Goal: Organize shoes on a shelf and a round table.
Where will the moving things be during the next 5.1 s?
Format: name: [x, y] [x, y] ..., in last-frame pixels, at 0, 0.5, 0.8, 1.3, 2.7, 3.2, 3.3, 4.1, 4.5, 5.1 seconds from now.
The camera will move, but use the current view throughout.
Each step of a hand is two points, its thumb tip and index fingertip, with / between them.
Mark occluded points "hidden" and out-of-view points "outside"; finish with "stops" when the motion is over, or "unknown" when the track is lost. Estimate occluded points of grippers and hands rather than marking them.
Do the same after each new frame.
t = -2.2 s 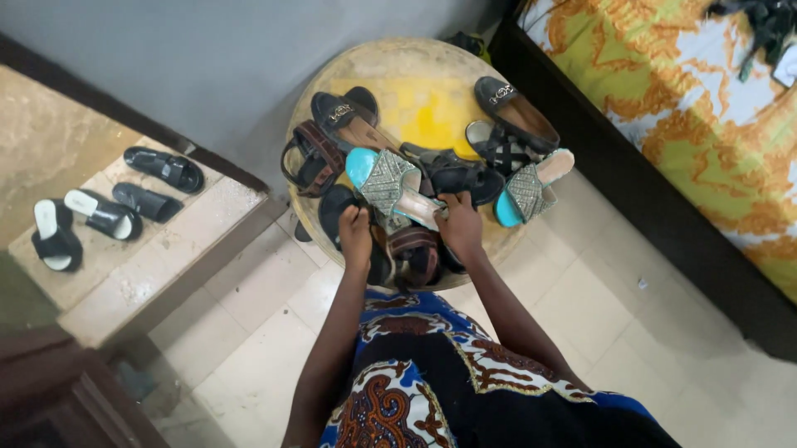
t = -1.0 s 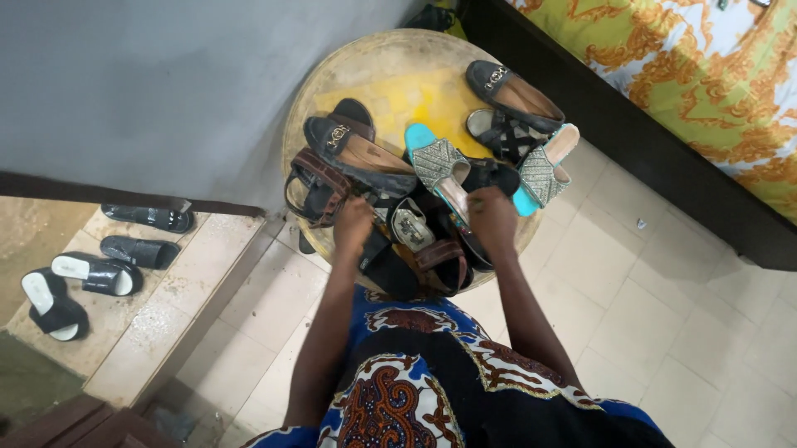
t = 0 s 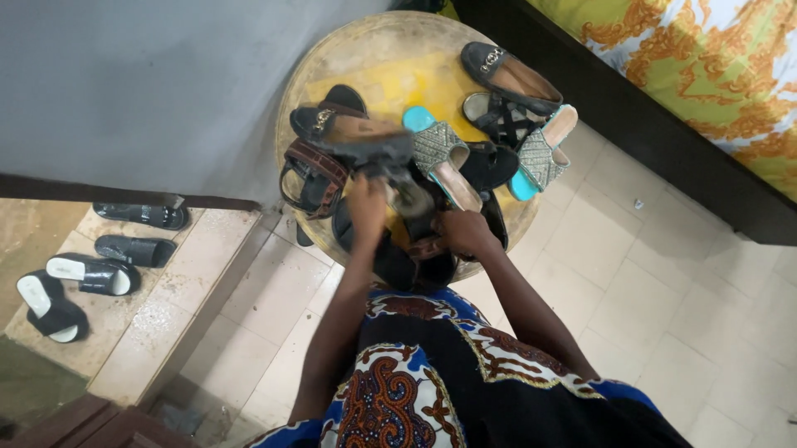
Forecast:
black criss-cross strap sandal: [401, 189] [410, 205] [415, 212] [402, 203] [481, 334] [474, 353] [465, 357] [478, 352] [500, 332] [507, 355]
crumpled green patterned cloth: hidden [454, 248] [455, 255] [463, 286] outside outside outside outside [491, 439] outside
left hand: [376, 179]/[374, 177] [385, 187]/[387, 187] [399, 200]/[388, 194] [398, 221]/[398, 213] [532, 379]/[531, 374] [527, 404]/[525, 397] [519, 412]/[517, 405] [531, 408]/[529, 401] [549, 386]/[549, 381] [558, 403]/[560, 398]
right hand: [438, 245]/[442, 223] [429, 215]/[424, 191] [432, 224]/[431, 204] [445, 272]/[448, 232] outside outside outside outside [497, 440]/[505, 433] outside

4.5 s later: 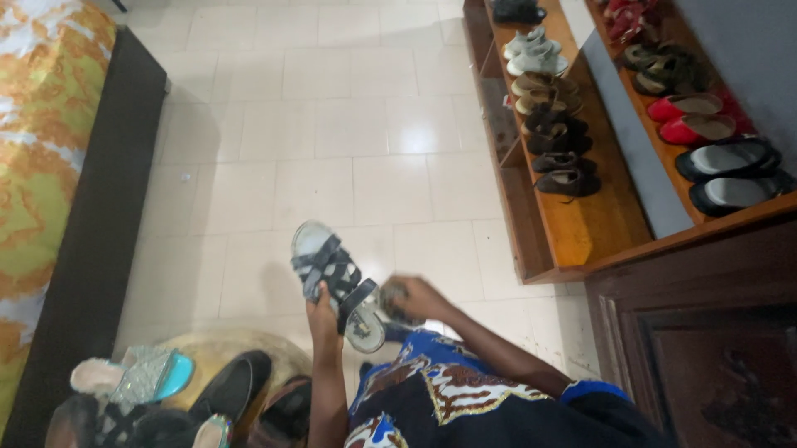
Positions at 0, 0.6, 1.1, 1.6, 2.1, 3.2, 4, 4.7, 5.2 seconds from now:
black criss-cross strap sandal: [336, 284] [346, 270] [329, 295] [317, 361] outside outside outside outside outside
crumpled green patterned cloth: [395, 300] [395, 297] [332, 276] [315, 331] [322, 426] outside [173, 403] [154, 366] [148, 364]
left hand: [324, 283]/[325, 275] [331, 271]/[330, 263] [304, 310]/[301, 304] [293, 389]/[285, 396] outside outside outside outside outside
right hand: [391, 298]/[385, 289] [391, 286]/[381, 274] [325, 283]/[320, 272] [306, 330]/[297, 328] [315, 430]/[302, 435] outside [152, 427]/[155, 411] [134, 387]/[124, 376] [111, 387]/[120, 372]

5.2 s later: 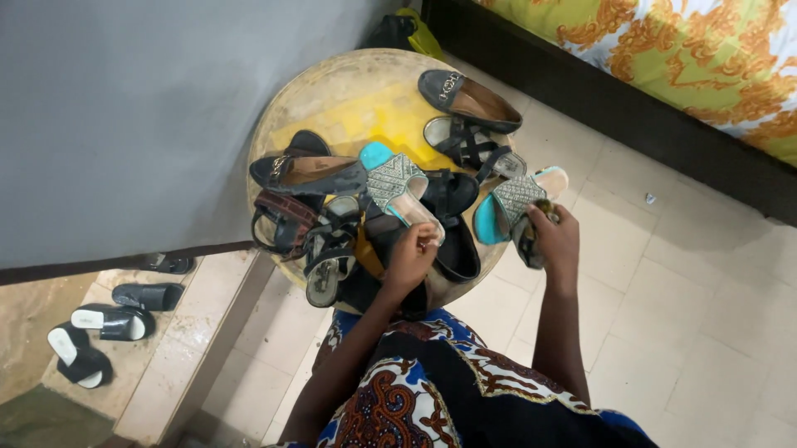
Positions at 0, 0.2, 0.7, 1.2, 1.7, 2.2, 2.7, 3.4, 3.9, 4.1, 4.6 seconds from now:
turquoise beaded slide sandal: [518, 203] [485, 225] [392, 206] [342, 178] [403, 197] [478, 314] outside outside outside outside outside
crumpled green patterned cloth: [533, 236] [511, 268] [424, 255] [353, 273] [371, 281] [522, 419] outside outside outside outside outside
left hand: [435, 243]/[431, 225] [454, 264]/[424, 202] [399, 234]/[387, 206] [331, 189]/[343, 183] [371, 220]/[405, 225] [466, 321]/[485, 349] outside outside outside outside outside
right hand: [532, 208]/[537, 208] [518, 232]/[512, 227] [419, 241]/[430, 222] [355, 295]/[351, 274] [369, 285]/[392, 261] [517, 435]/[537, 419] outside outside outside outside outside

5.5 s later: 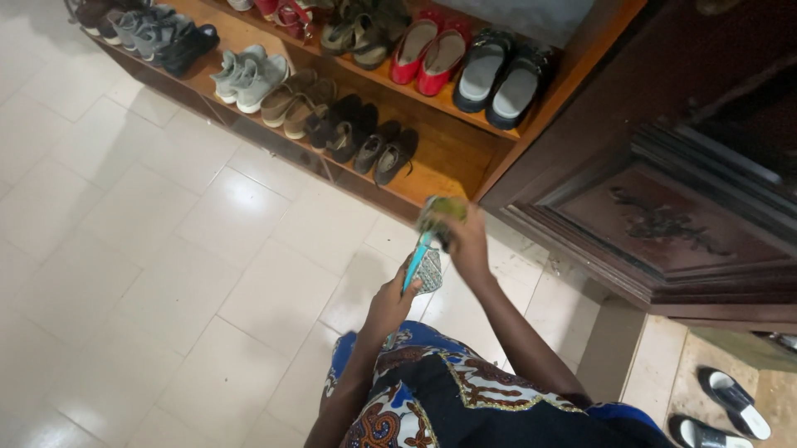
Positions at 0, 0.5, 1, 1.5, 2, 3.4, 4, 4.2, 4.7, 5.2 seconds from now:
turquoise beaded slide sandal: [421, 270] [421, 273] [391, 237] [362, 222] [343, 202] [320, 179] [384, 171] [398, 163] [428, 171] [448, 187]
crumpled green patterned cloth: [441, 220] [434, 224] [435, 195] [368, 163] [386, 157] [360, 238] [405, 244] [409, 232] [414, 222] [427, 226]
left hand: [421, 279]/[412, 253] [421, 278]/[419, 259] [388, 241]/[395, 232] [372, 243]/[371, 223] [340, 215]/[344, 205] [318, 177]/[325, 177] [391, 182]/[384, 174] [404, 177]/[401, 167] [417, 208]/[419, 209] [434, 214]/[437, 211]
right hand: [438, 222]/[433, 209] [445, 236]/[425, 227] [441, 201]/[439, 176] [378, 174]/[367, 149] [390, 160]/[394, 138] [365, 244]/[356, 224] [397, 212]/[400, 216] [407, 208]/[404, 208] [424, 204]/[420, 203] [440, 215]/[439, 213]

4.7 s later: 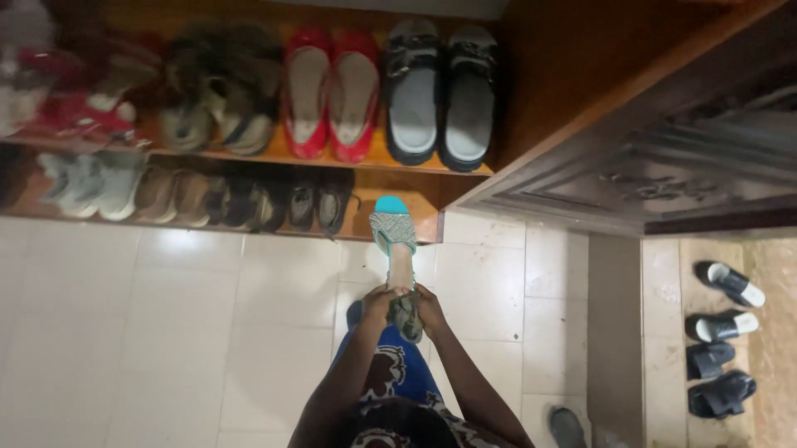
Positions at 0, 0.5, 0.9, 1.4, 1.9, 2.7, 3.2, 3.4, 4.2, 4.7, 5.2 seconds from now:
turquoise beaded slide sandal: [395, 241] [414, 216] [428, 208] [428, 205] [423, 211] [423, 211] [423, 211] [423, 211] [423, 211] hidden hidden
crumpled green patterned cloth: [407, 316] [411, 274] [424, 255] [427, 257] [389, 327] [394, 356] [379, 436] outside outside outside outside
left hand: [400, 288]/[402, 285] [410, 251]/[411, 244] [424, 234]/[426, 229] [424, 232]/[426, 233] [389, 310]/[394, 316] [372, 337]/[374, 333] [360, 433]/[355, 422] outside outside outside outside
right hand: [409, 289]/[402, 284] [419, 255]/[416, 251] [433, 238]/[433, 232] [436, 238]/[434, 236] [393, 301]/[389, 306] [383, 357]/[383, 336] [360, 443]/[360, 421] outside outside outside outside

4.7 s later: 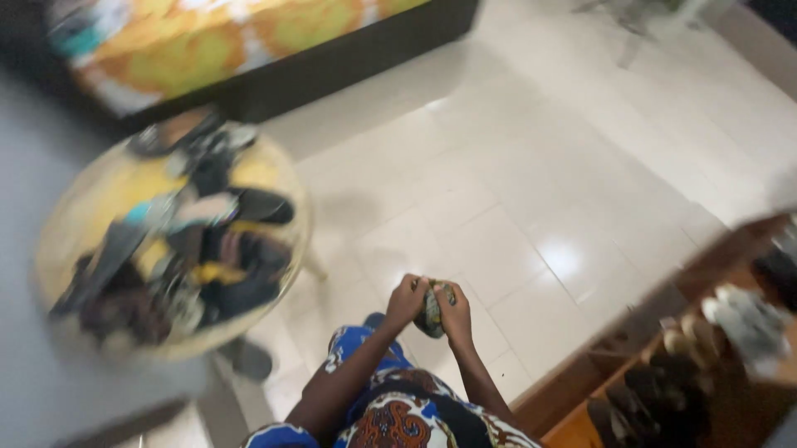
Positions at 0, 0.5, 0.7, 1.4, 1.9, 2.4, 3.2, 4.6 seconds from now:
black criss-cross strap sandal: [174, 289] [174, 289] [174, 289] [174, 289] [174, 289] [177, 288] [94, 286] [145, 277]
crumpled green patterned cloth: [433, 309] [365, 318] [333, 319] [214, 310] [195, 304] [202, 310] [199, 288] [97, 299]
left hand: [425, 277]/[420, 280] [343, 293]/[347, 305] [312, 300]/[320, 310] [193, 291]/[209, 300] [156, 315]/[160, 319] [184, 307]/[184, 315] [118, 332]/[99, 328] [152, 327]/[140, 309]
right hand: [437, 289]/[436, 287] [358, 300]/[359, 295] [324, 300]/[327, 297] [194, 291]/[200, 289] [169, 287]/[198, 271] [178, 297]/[214, 273] [194, 297]/[196, 289] [106, 311]/[83, 310]

